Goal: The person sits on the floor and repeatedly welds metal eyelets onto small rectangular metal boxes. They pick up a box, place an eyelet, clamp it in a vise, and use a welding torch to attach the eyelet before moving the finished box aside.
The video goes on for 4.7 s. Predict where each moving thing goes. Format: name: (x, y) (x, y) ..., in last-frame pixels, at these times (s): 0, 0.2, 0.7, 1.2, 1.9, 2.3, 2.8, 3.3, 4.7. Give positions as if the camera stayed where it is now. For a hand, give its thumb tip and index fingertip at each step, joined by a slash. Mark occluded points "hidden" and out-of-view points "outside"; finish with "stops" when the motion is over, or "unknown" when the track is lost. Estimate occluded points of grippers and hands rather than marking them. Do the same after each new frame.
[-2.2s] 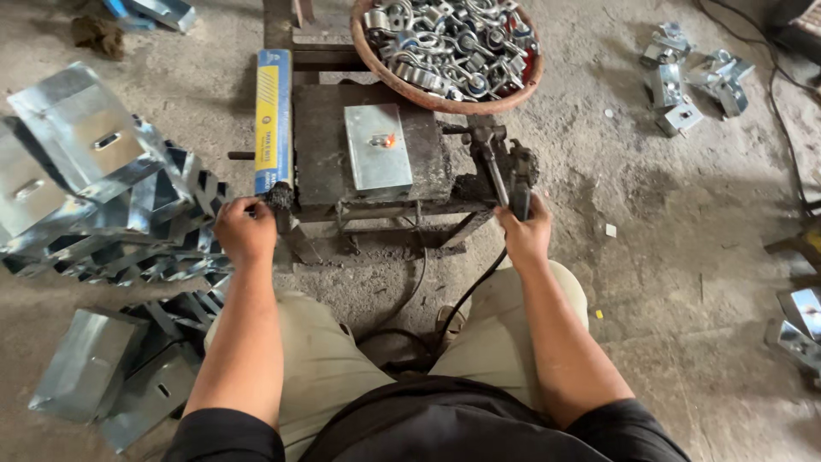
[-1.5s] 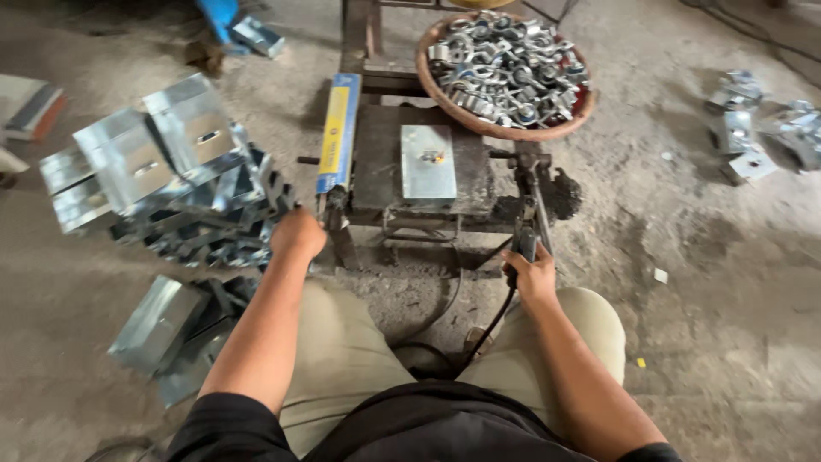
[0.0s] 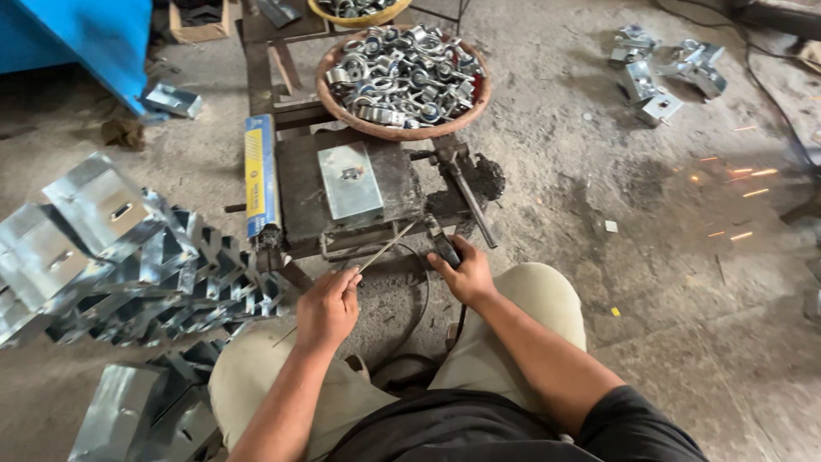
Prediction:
galvanized metal box with eyelet: (349, 181) (349, 181) (349, 181) (349, 181) (351, 179) (354, 185) (362, 175) (355, 198) (356, 196)
black welding electrode holder: (441, 244) (438, 246) (439, 243) (420, 269) (542, 236) (553, 233) (564, 223) stops
thin welding rod: (366, 266) (366, 267) (366, 267) (353, 206) (530, 151) (540, 143) (539, 179) (536, 175) (524, 165)
left hand: (353, 281)/(354, 272) (356, 278)/(359, 268) (356, 279)/(362, 268) (294, 208)/(285, 208) (390, 210)/(328, 198) (315, 230)/(370, 213) (337, 205)/(333, 189) (328, 239)/(302, 179) (329, 234)/(306, 180)
right hand: (429, 257)/(444, 243) (424, 258)/(438, 245) (427, 254)/(440, 239) (430, 263)/(418, 257) (560, 211)/(549, 220) (571, 215)/(557, 220) (558, 210)/(561, 220) (555, 207)/(557, 212) (566, 199)/(566, 210)

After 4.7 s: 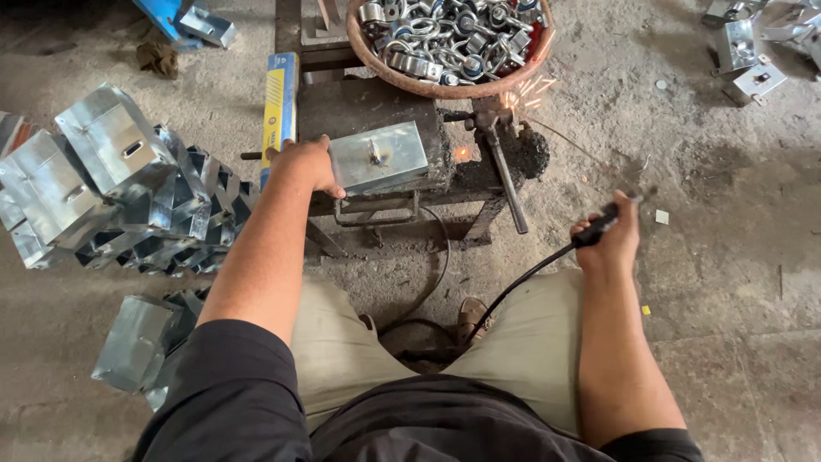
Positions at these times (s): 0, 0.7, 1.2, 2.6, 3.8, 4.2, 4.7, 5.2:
black welding electrode holder: (603, 223) (545, 231) (541, 230) (529, 248) (543, 238) (536, 237) (540, 233) (540, 231)
thin welding rod: (573, 145) (462, 165) (460, 168) (452, 178) (466, 170) (469, 180) (467, 174) (475, 173)
right hand: (617, 193)/(615, 205) (516, 257)/(543, 221) (514, 259)/(539, 219) (498, 272)/(530, 229) (506, 266)/(535, 234) (505, 266)/(532, 232) (508, 264)/(536, 233) (511, 261)/(536, 228)

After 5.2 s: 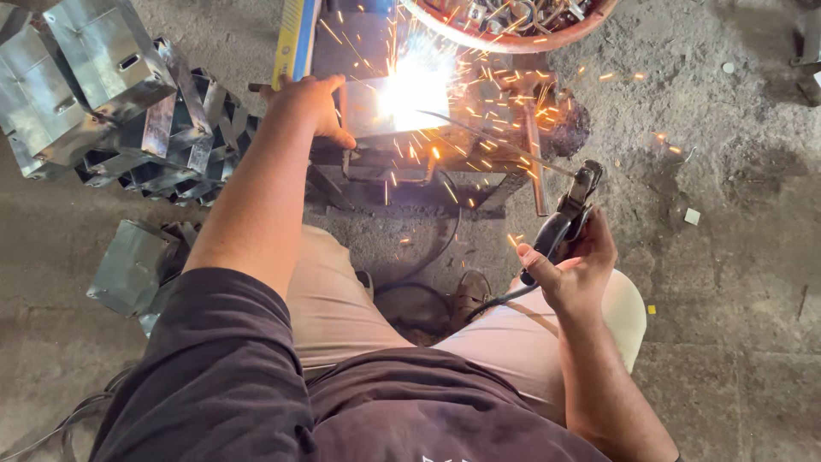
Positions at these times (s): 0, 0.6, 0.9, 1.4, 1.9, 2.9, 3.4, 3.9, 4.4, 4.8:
black welding electrode holder: (564, 221) (496, 261) (330, 285) (298, 259) (294, 258) (298, 258) (296, 255) (289, 263) (294, 256) (297, 254)
thin welding rod: (502, 142) (377, 166) (305, 179) (281, 177) (276, 178) (277, 173) (278, 175) (269, 174) (275, 172) (277, 170)
left hand: (350, 151)/(338, 76) (424, 224)/(414, 209) (425, 261)/(422, 248) (415, 253)/(415, 242) (407, 255)/(408, 245) (405, 253)/(404, 251) unknown
right hand: (524, 248)/(560, 217) (446, 285)/(502, 223) (317, 317)/(344, 248) (282, 292)/(301, 231) (280, 292)/(296, 229) (284, 290)/(298, 226) (283, 287)/(297, 227) (278, 294)/(291, 231) (282, 288)/(296, 225) (285, 286)/(297, 224)

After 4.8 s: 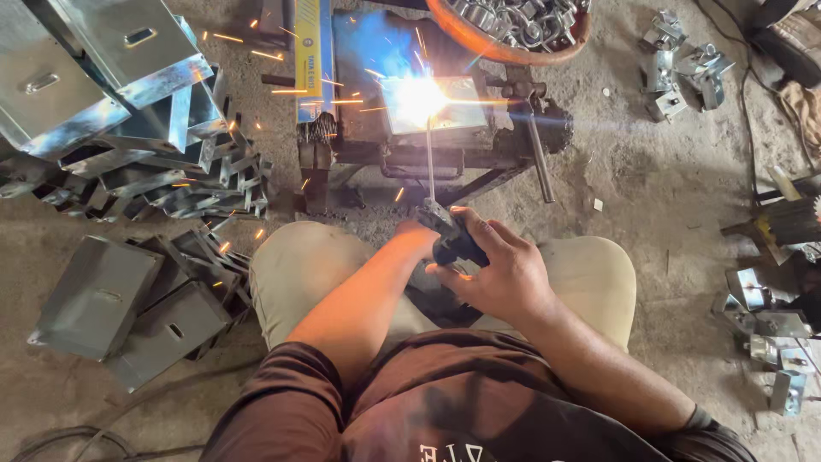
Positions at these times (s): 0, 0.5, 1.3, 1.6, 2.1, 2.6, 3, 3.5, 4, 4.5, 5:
galvanized metal box with eyelet: (434, 105) (434, 105) (434, 105) (434, 105) (434, 105) (434, 105) (434, 105) (440, 103) (661, 200) outside outside
black welding electrode holder: (452, 236) (453, 237) (456, 231) (460, 236) (460, 230) (465, 231) (623, 195) (638, 292) (619, 290) stops
thin welding rod: (430, 157) (430, 156) (437, 174) (434, 159) (434, 157) (436, 156) (543, 179) (663, 205) (533, 229) stops
small flat metal strip: hidden hidden hidden hidden hidden hidden hidden hidden (648, 315) (666, 344) hidden
right hand: (433, 270)/(456, 207) (432, 272)/(458, 208) (437, 267)/(463, 206) (438, 269)/(463, 208) (440, 263)/(463, 205) (443, 262)/(467, 206) (596, 209)/(620, 171) (666, 280)/(645, 281) (653, 307)/(636, 317) (668, 337)/(658, 342) (701, 260)/(691, 261)

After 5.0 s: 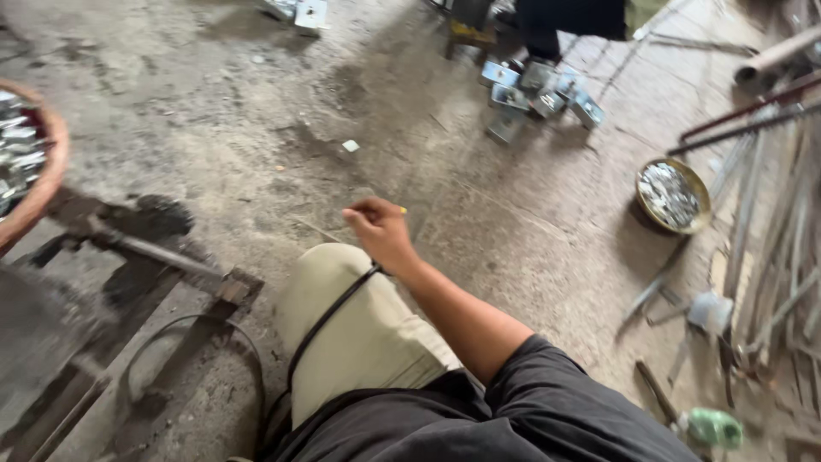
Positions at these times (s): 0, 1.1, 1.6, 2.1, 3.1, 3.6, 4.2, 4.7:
slotted galvanized metal box: hidden outside outside outside (18, 434) (18, 434) (18, 434) (27, 438)
small flat metal strip: hidden (150, 386) (115, 384) (94, 356) hidden hidden hidden hidden
left hand: (119, 409)/(72, 410) outside outside (33, 399)/(39, 419) outside outside outside outside
right hand: (348, 211)/(348, 215) (133, 359)/(138, 358) (50, 340)/(60, 346) (107, 331)/(101, 335) (11, 312)/(19, 264) (72, 400)/(58, 406) (59, 429)/(50, 428) (161, 277)/(151, 246)

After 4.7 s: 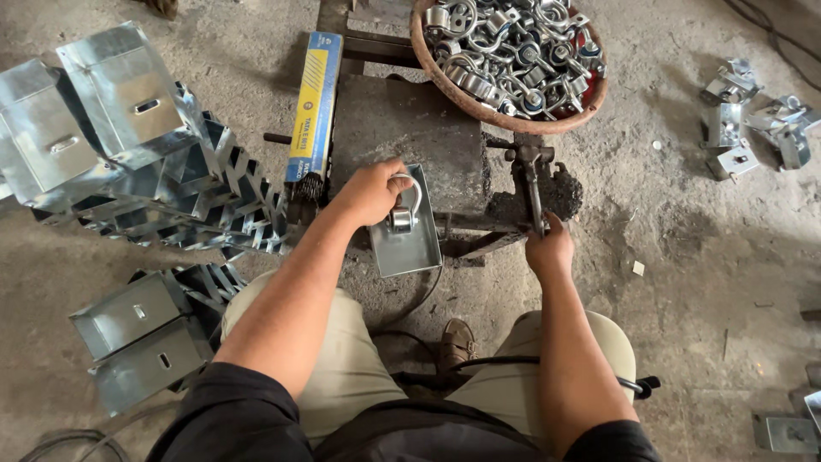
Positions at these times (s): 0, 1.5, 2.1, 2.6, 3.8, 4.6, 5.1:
slotted galvanized metal box: (403, 225) (407, 226) (416, 224) stops
steel hammer: (532, 193) (739, 269) (557, 236) (579, 238) (461, 281) (474, 258) (541, 227)
left hand: (411, 180)/(405, 182) (405, 177)/(401, 175) (406, 173)/(403, 172) (408, 176)/(403, 174) (402, 181)/(399, 174) (390, 182)/(389, 170) (402, 184)/(403, 171)
right hand: (528, 229)/(546, 207) (664, 276)/(673, 263) (529, 305)/(527, 291) (546, 302)/(554, 277) (480, 341)/(488, 323) (484, 316)/(482, 302) (544, 279)/(551, 272)

